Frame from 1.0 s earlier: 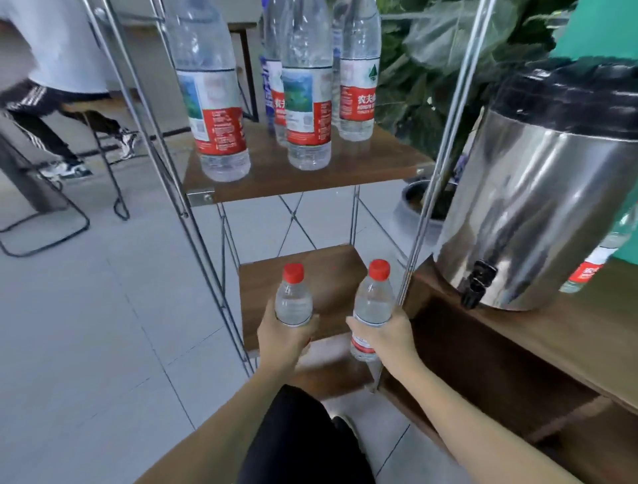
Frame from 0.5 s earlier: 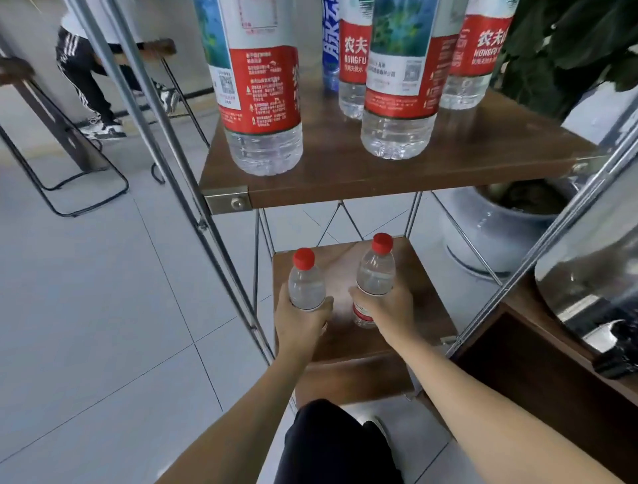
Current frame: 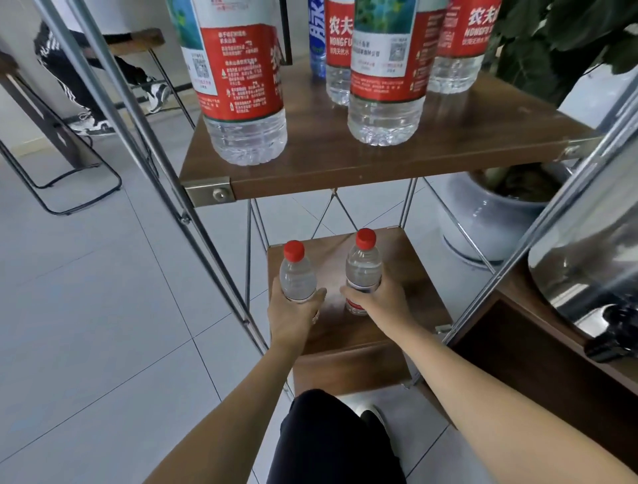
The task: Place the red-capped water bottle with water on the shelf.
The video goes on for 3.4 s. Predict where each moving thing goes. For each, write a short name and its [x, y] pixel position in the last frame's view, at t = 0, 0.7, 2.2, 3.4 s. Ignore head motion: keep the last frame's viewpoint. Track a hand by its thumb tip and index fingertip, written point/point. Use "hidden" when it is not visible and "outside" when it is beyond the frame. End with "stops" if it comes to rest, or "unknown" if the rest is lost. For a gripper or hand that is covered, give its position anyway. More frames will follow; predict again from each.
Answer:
red-capped water bottle: [298, 281] [328, 337] stops
red-capped water bottle: [363, 271] [387, 301] stops
left hand: [325, 293]/[297, 277] [513, 384]/[478, 306] outside outside
right hand: [342, 292]/[361, 268] [541, 404]/[543, 347] outside outside

